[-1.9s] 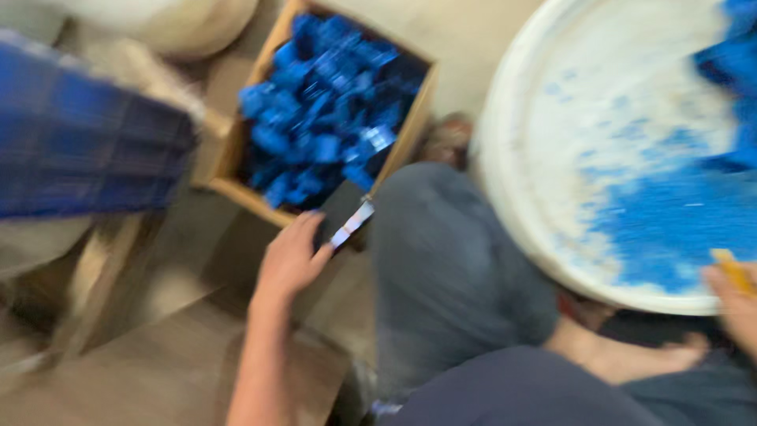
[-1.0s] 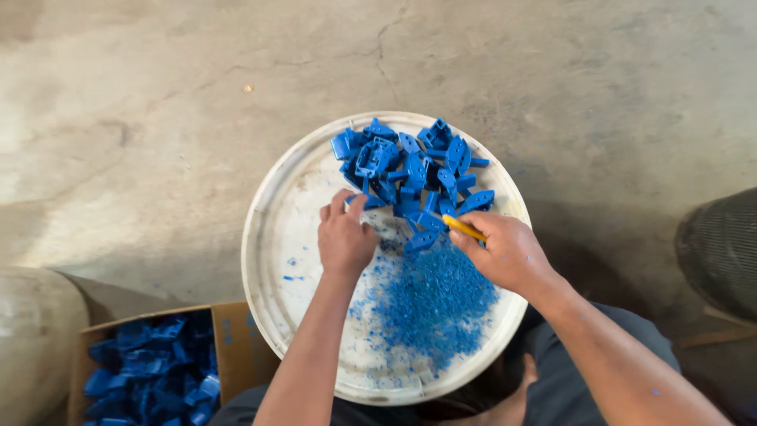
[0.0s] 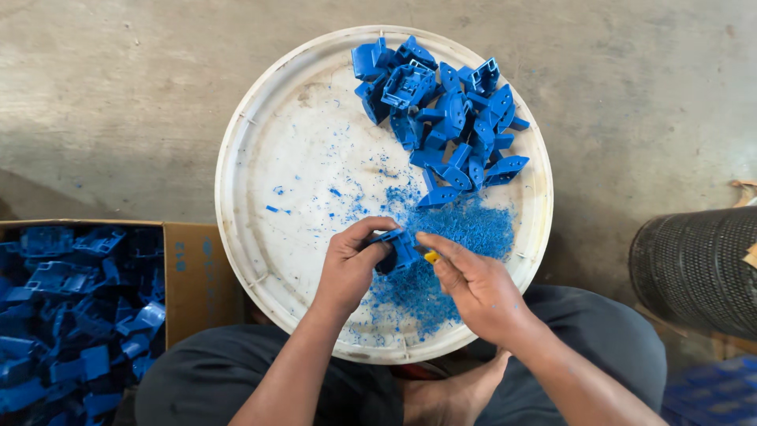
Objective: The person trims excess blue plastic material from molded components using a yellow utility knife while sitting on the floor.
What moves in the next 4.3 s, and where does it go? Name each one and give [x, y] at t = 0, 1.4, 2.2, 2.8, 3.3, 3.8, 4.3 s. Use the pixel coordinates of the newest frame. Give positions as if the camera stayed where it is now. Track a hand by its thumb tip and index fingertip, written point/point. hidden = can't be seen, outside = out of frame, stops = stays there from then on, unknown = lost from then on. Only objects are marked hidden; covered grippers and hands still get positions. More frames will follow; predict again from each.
yellow utility knife: [432, 257] [447, 245] [423, 272] [422, 275] [417, 281] stops
blue molded plastic part: [396, 251] [389, 261] [403, 279] stops
left hand: [387, 248]/[397, 230] [372, 240]/[381, 235] [401, 239]/[402, 238] stops
right hand: [437, 265]/[424, 239] [442, 253]/[433, 234] [393, 317]/[414, 270] [392, 318]/[416, 273] [389, 315]/[424, 287] [388, 321]/[415, 279] [387, 317]/[423, 290]

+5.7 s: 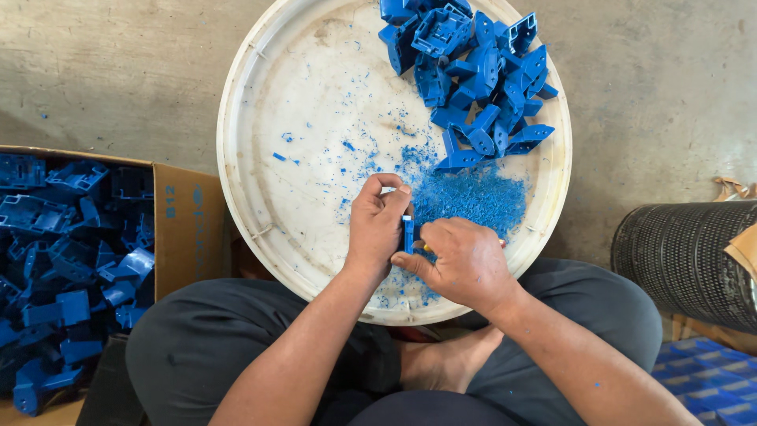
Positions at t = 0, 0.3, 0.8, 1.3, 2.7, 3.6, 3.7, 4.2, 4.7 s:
yellow utility knife: [427, 247] [429, 252] [450, 215] [444, 215] [441, 225] [449, 217] [446, 216] [443, 217] [441, 228]
blue molded plastic part: [407, 231] [406, 229] [412, 224] [414, 222] [417, 229] [408, 225] [413, 222] [404, 215] [412, 210]
left hand: [409, 191]/[405, 187] [402, 187]/[400, 184] [399, 187]/[406, 215] [402, 186]/[416, 206] [408, 189]/[411, 219] [389, 189]/[401, 215] [392, 191]/[402, 217] [396, 197]/[403, 204] [410, 222]/[405, 214]
right hand: [393, 265]/[435, 255] [399, 260]/[436, 255] [413, 245]/[441, 215] [406, 256]/[439, 217] [402, 262]/[440, 231] [413, 241]/[442, 220] [411, 241]/[440, 215] [407, 243]/[436, 219] [407, 239]/[442, 235]

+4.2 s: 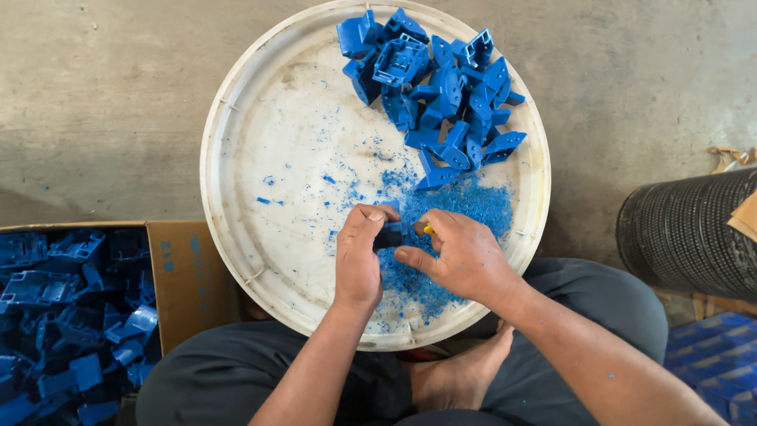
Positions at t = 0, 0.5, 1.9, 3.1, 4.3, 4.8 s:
yellow utility knife: [428, 230] [428, 240] [430, 245] [423, 242] [422, 253] [419, 254]
blue molded plastic part: [389, 233] [397, 227] [395, 228] [402, 248] stops
left hand: [379, 217]/[387, 222] [396, 239]/[390, 232] [398, 228]/[391, 227] [395, 208]/[399, 234] [389, 201]/[396, 230] [387, 200]/[396, 228]
right hand: [396, 260]/[423, 232] [395, 256]/[431, 247] [404, 249]/[437, 255] [397, 292]/[421, 242] [393, 282]/[432, 259] [391, 283]/[430, 257]

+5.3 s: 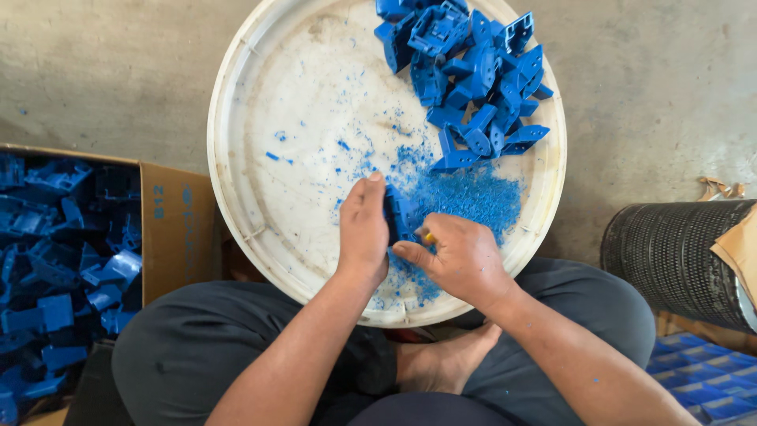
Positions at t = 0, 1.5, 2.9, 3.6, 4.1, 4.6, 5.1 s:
yellow utility knife: [428, 238] [433, 217] [433, 230] [432, 237] [441, 228] [440, 217] [437, 218]
blue molded plastic part: [396, 217] [413, 231] [409, 221] stops
left hand: [375, 177]/[387, 194] [410, 190]/[412, 206] [407, 175]/[405, 197] [400, 177]/[400, 197] [397, 172]/[399, 192] [395, 180]/[396, 193] [395, 180]/[398, 193]
right hand: [395, 253]/[432, 243] [431, 218]/[439, 218] [402, 252]/[437, 234] [402, 250]/[437, 246] [409, 251]/[435, 231] [408, 241]/[433, 215] [408, 240]/[432, 216]

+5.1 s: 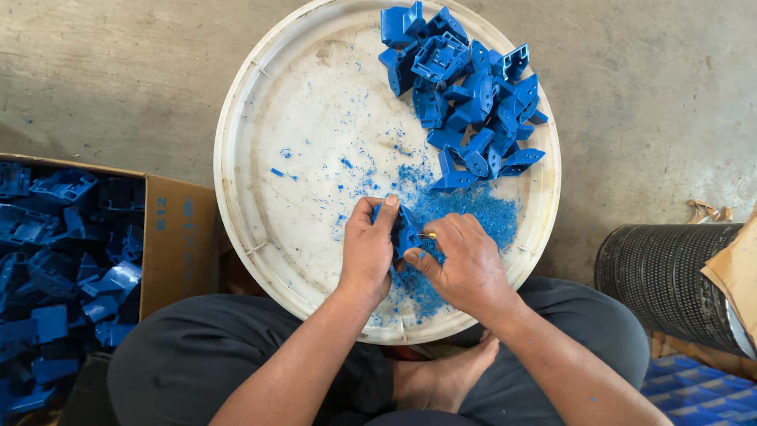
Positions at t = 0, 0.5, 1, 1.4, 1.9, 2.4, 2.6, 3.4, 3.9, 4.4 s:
yellow utility knife: [432, 235] [431, 241] [440, 231] [436, 236] [430, 249] [442, 244] [442, 219] [442, 228] [437, 230] [434, 234]
blue molded plastic part: [403, 232] [404, 230] [403, 224] [404, 227] [404, 229] [401, 217] [400, 200] [411, 226] [408, 240] [409, 242]
left hand: [391, 196]/[393, 209] [397, 197]/[397, 209] [397, 202]/[395, 200] [380, 190]/[391, 208] [383, 192]/[393, 210] [377, 190]/[387, 197] [396, 181]/[389, 191] [412, 195]/[410, 197] [406, 203]/[407, 217] [408, 203]/[404, 217]
right hand: [403, 257]/[427, 233] [403, 261]/[431, 245] [405, 261]/[432, 234] [403, 261]/[429, 234] [405, 265]/[437, 255] [407, 263]/[433, 251] [417, 230]/[430, 216] [420, 233]/[432, 235] [400, 277]/[428, 230] [398, 276]/[429, 236]

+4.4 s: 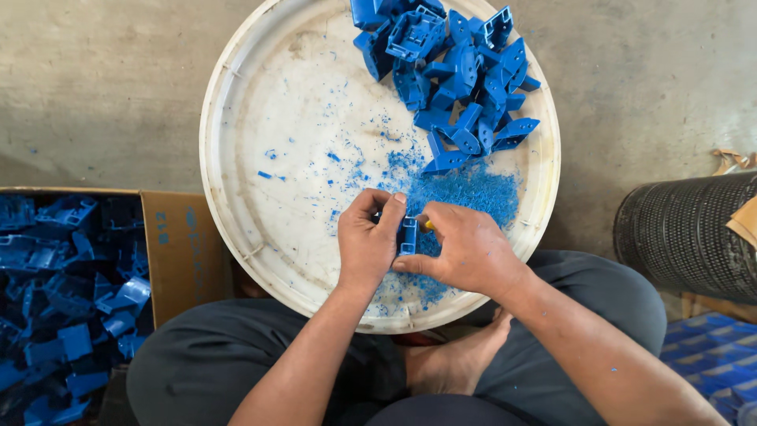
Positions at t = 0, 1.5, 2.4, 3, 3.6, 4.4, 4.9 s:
blue molded plastic part: [407, 235] [405, 230] [401, 239] [397, 225] [404, 224] [395, 213] [396, 212]
left hand: [400, 196]/[400, 210] [387, 195]/[393, 220] [388, 201]/[393, 232] [374, 195]/[382, 229] [383, 198]/[388, 231] [395, 213]/[389, 207] [392, 206]/[387, 205]
right hand: [396, 272]/[426, 227] [403, 254]/[430, 226] [399, 253]/[433, 251] [399, 252]/[425, 222] [402, 252]/[431, 239] [394, 247]/[425, 233] [396, 247]/[425, 244]

